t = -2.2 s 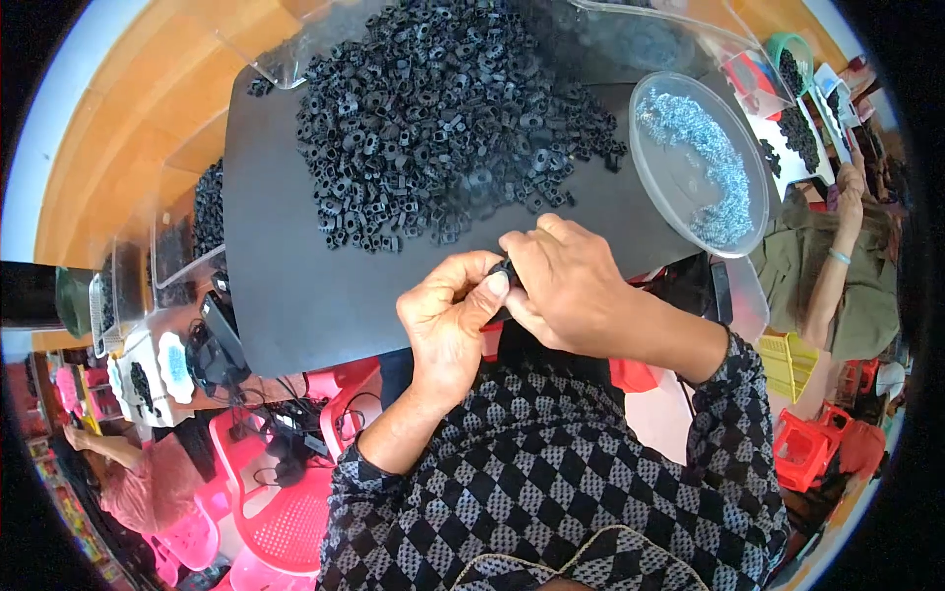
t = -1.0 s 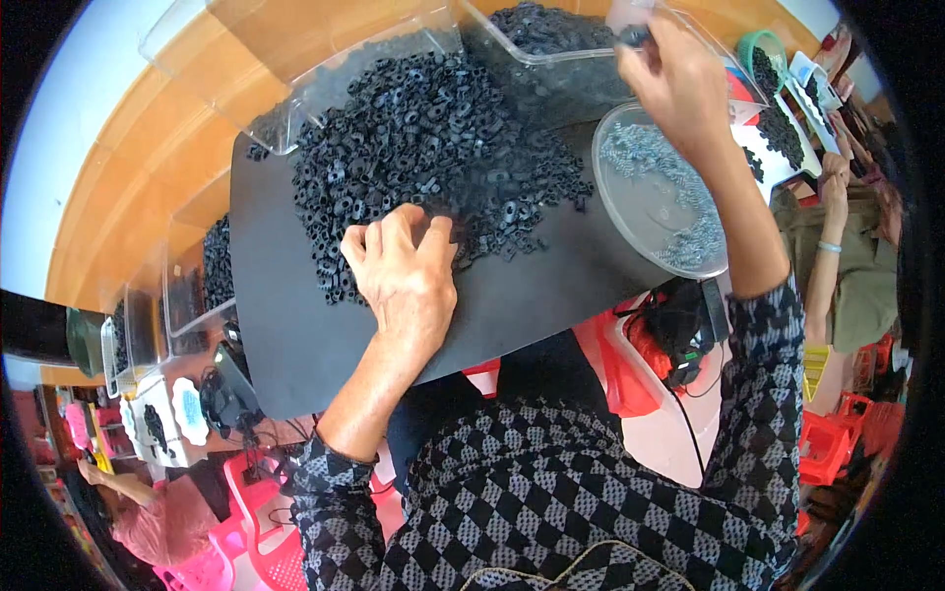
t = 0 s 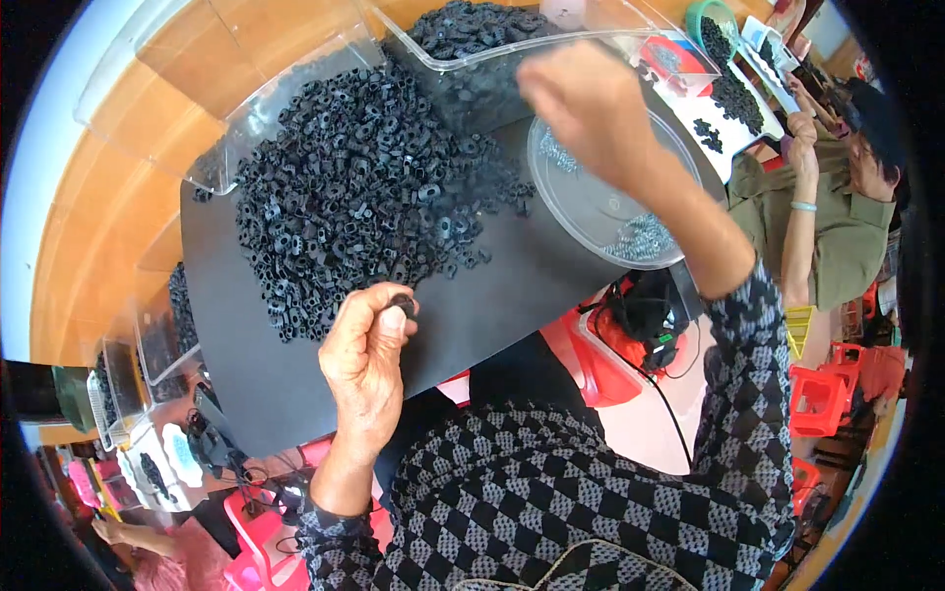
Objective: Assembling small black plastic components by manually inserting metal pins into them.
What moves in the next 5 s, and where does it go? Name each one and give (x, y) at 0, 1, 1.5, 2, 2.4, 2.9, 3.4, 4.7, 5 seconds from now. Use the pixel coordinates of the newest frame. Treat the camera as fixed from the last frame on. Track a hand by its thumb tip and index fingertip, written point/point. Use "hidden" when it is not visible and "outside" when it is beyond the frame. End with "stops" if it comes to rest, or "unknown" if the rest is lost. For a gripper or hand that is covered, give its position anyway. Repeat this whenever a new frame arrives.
black plastic housing: (403, 306) (443, 326) (440, 325) (442, 321) (416, 307) (418, 308) (432, 313) (423, 301) (413, 303)
small black plastic plunger: hidden hidden hidden (452, 311) hidden hidden hidden (439, 330) (434, 325)
left hand: (402, 304)/(406, 292) (444, 332)/(444, 313) (444, 331)/(444, 309) (443, 328)/(445, 311) (418, 308)/(421, 298) (421, 313)/(417, 300) (434, 317)/(432, 304) (428, 308)/(428, 295) (416, 309)/(412, 295)
right hand: (543, 91)/(542, 81) (509, 263)/(505, 246) (504, 236)/(497, 225) (461, 303)/(457, 302) (442, 327)/(448, 318) (594, 178)/(593, 171) (572, 169)/(580, 167) (453, 339)/(465, 324) (446, 335)/(445, 317)

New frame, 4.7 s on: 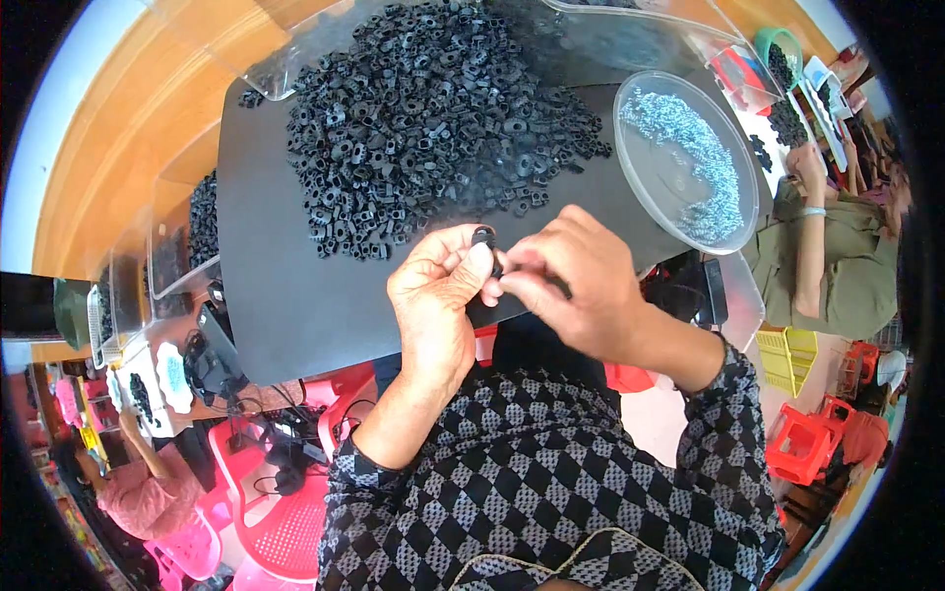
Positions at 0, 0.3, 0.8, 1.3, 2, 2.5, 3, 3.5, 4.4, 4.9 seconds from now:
black plastic housing: (483, 238) (472, 238) (460, 256) (474, 262) (489, 276) (492, 282) (496, 288) (494, 289) (494, 285) (492, 259)
small black plastic plunger: (496, 270) (491, 265) (485, 260) (495, 264) (510, 270) (508, 273) (511, 282) (507, 285) (507, 281) hidden
left hand: (488, 245)/(488, 232) (475, 244)/(471, 230) (466, 261)/(448, 238) (481, 264)/(468, 243) (491, 286)/(491, 263) (496, 289)/(496, 270) (498, 297)/(501, 278) (496, 298)/(499, 277) (494, 294)/(495, 283) (489, 260)/(497, 253)
right hand: (510, 282)/(528, 266) (500, 278)/(509, 256) (488, 273)/(498, 248) (494, 265)/(489, 256) (521, 281)/(529, 265) (519, 277)/(533, 268) (527, 287)/(543, 286) (518, 297)/(542, 291) (522, 300)/(533, 290) (500, 288)/(504, 241)

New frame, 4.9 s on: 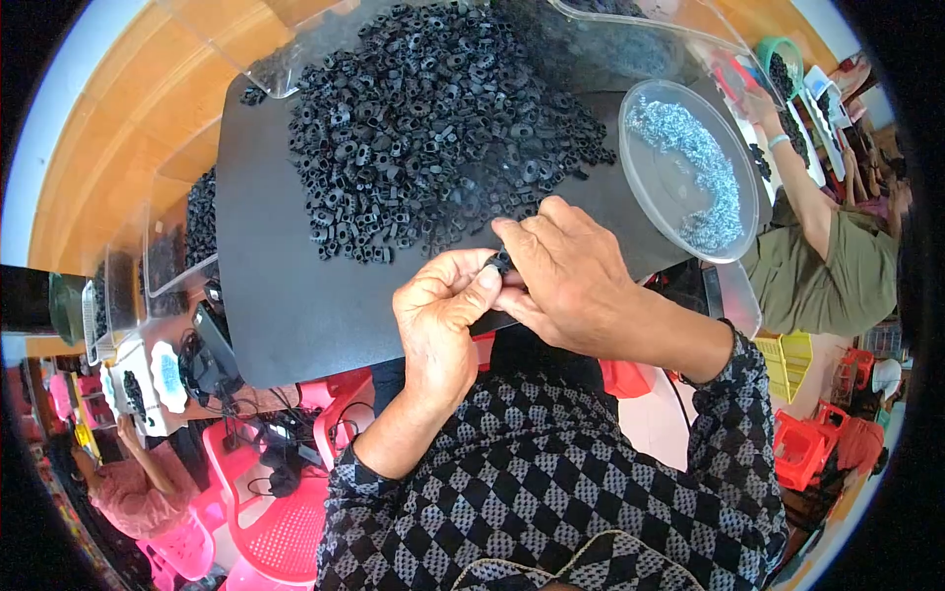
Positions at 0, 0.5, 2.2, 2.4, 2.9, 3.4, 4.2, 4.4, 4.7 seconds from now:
black plastic housing: (498, 263) (511, 277) hidden hidden hidden hidden hidden hidden hidden
black plastic housing: hidden hidden (410, 224) (432, 245) (501, 266) (502, 272) stops
left hand: (495, 264)/(502, 257) (502, 279)/(509, 273) (417, 231)/(406, 224) (435, 252)/(425, 239) (508, 282)/(496, 257) (512, 281)/(503, 265) (511, 291)/(500, 274) (515, 289)/(506, 271) (514, 287)/(507, 267)
right hand: (504, 292)/(510, 246) (512, 292)/(530, 269) (689, 34)/(689, 16) (606, 203)/(605, 186) (543, 230)/(546, 209) (672, 146)/(668, 135) (642, 165)/(642, 157) (649, 165)/(647, 161) (664, 167)/(661, 158)

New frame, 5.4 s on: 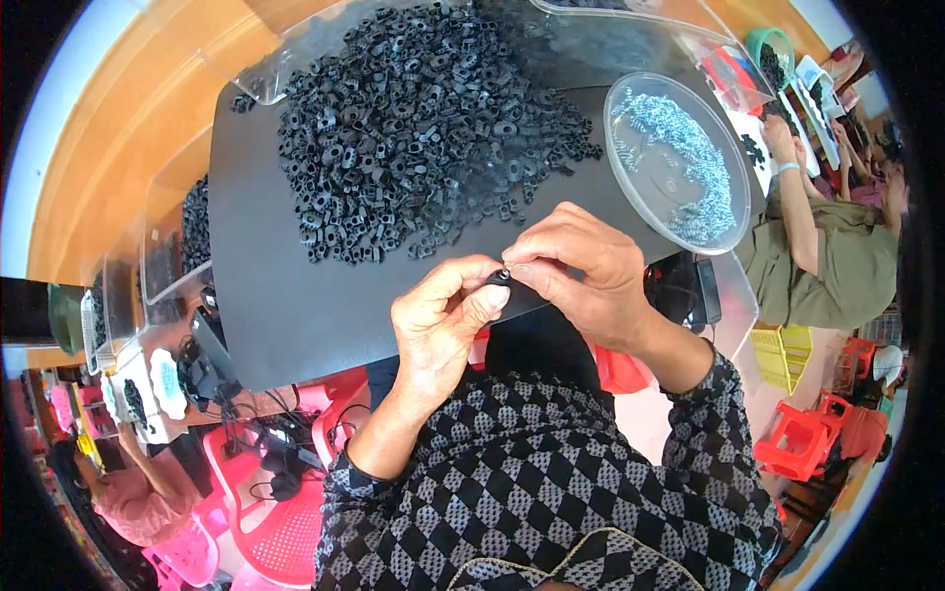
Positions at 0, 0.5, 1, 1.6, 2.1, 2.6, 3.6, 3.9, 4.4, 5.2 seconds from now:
black plastic housing: (499, 278) (480, 290) (478, 285) (470, 270) (466, 267) (459, 272) (467, 273) (458, 275) (476, 279) (485, 290)
small black plastic plunger: hidden hidden (526, 212) (506, 241) (485, 271) (477, 277) (478, 284) (479, 286) (515, 275) (503, 285)
small metal spring pin: (505, 269) (493, 276) (482, 282) (473, 267) (469, 266) (463, 269) (473, 268) (463, 271) (480, 276) hidden
left hand: (500, 291)/(496, 268) (484, 297)/(478, 276) (478, 292)/(472, 275) (472, 278)/(468, 257) (471, 281)/(467, 257) (466, 279)/(449, 258) (473, 281)/(461, 264) (467, 282)/(448, 264) (478, 287)/(475, 265) (486, 296)/(488, 278)
right hand: (520, 267)/(518, 254) (510, 297)/(495, 278) (534, 222)/(533, 204) (494, 285)/(491, 259) (492, 278)/(493, 258) (482, 291)/(489, 268) (495, 296)/(493, 277) (492, 288)/(496, 270) (524, 280)/(527, 276) (518, 288)/(523, 278)

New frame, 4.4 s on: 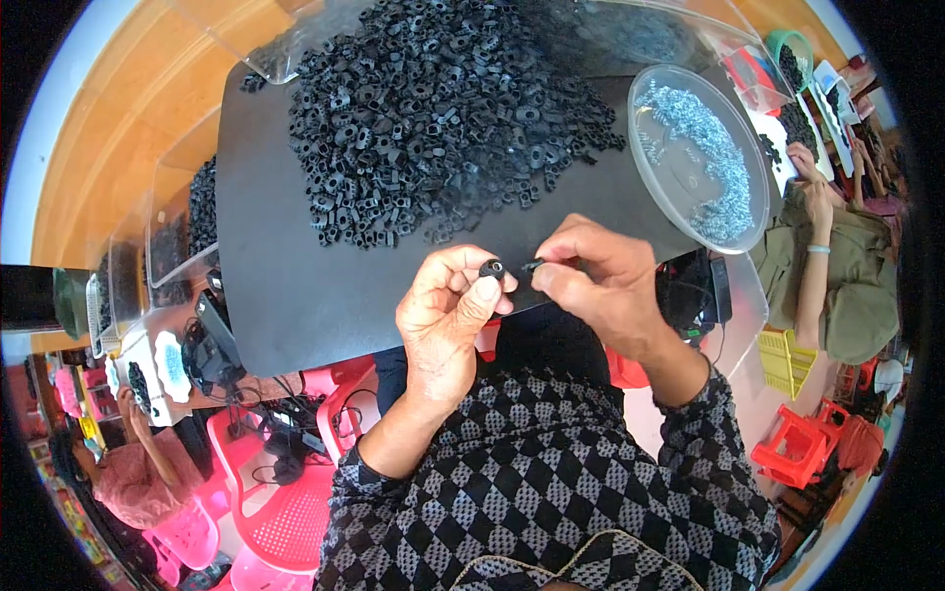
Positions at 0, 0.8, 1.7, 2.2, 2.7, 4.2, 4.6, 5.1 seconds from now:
black plastic housing: (492, 269) (500, 280) (510, 287) (509, 272) (519, 276) hidden hidden hidden
left hand: (493, 277)/(491, 254) (501, 287)/(504, 268) (513, 293)/(515, 279) (509, 276)/(513, 267) (507, 275)/(514, 273) (541, 190)/(544, 171) (551, 229)/(544, 200) (544, 242)/(530, 206)
right hand: (541, 271)/(544, 267) (534, 280)/(540, 269) (530, 310)/(550, 296) (522, 301)/(536, 278) (518, 299)/(540, 273) outside (640, 158)/(637, 140) (549, 243)/(560, 227)

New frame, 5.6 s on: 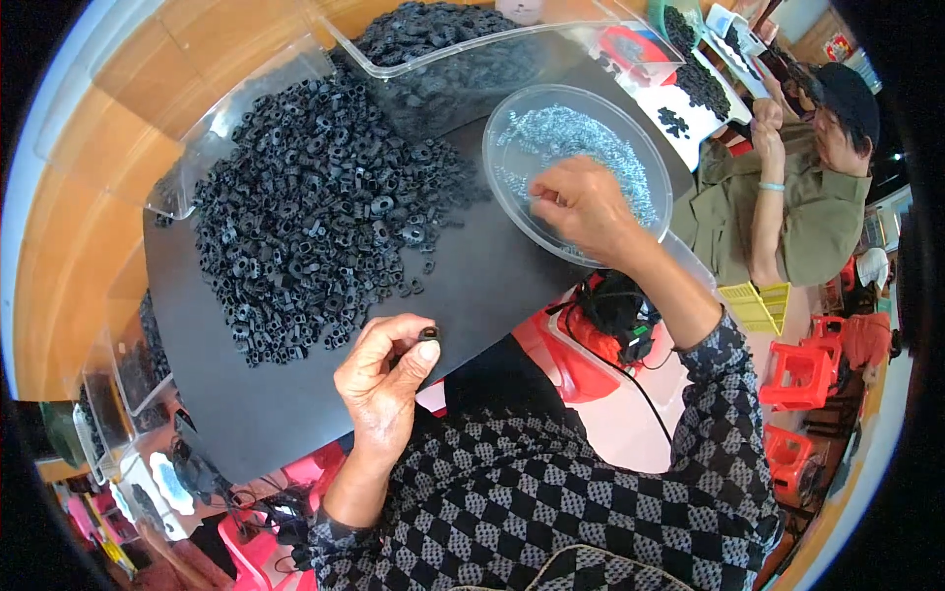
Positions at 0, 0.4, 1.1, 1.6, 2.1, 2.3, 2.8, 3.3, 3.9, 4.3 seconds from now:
black plastic housing: (428, 334) (427, 335) (418, 325) (419, 336) (398, 350) (393, 351) (398, 348) (406, 349) (406, 353) (417, 351)
small metal spring pin: hidden hidden (497, 228) (419, 330) (400, 346) (396, 349) (402, 346) hidden hidden hidden
left hand: (435, 344)/(424, 327) (437, 344)/(427, 329) (426, 337)/(415, 316) (422, 343)/(417, 324) (398, 360)/(391, 339) (396, 360)/(389, 339) (401, 357)/(397, 338) (409, 358)/(405, 335) (421, 359)/(411, 346) (423, 361)/(415, 354)
right hand: (541, 203)/(542, 192) (548, 191)/(550, 185) (511, 220)/(509, 208) (435, 322)/(428, 312) (448, 348)/(419, 326) (462, 261)/(441, 248) (449, 286)/(438, 275) (424, 338)/(409, 327) (424, 345)/(412, 343) (432, 349)/(425, 335)

